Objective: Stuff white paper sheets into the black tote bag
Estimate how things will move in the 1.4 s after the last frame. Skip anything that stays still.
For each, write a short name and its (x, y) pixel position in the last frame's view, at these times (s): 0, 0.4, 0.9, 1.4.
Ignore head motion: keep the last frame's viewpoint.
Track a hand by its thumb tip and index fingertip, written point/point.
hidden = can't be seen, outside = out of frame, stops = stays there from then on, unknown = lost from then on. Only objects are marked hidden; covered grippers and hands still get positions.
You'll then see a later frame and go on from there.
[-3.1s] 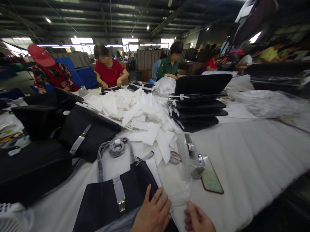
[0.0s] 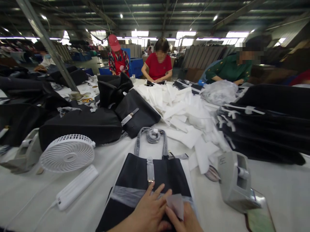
translucent white paper strip: (170, 200) (164, 199) (159, 199) (157, 200)
left hand: (172, 229)/(175, 201) (175, 231)/(180, 207) (146, 198)/(154, 202) (151, 211)/(158, 197)
right hand: (168, 207)/(169, 212) (170, 201)/(173, 213) (160, 197)/(166, 209) (160, 202)/(161, 212)

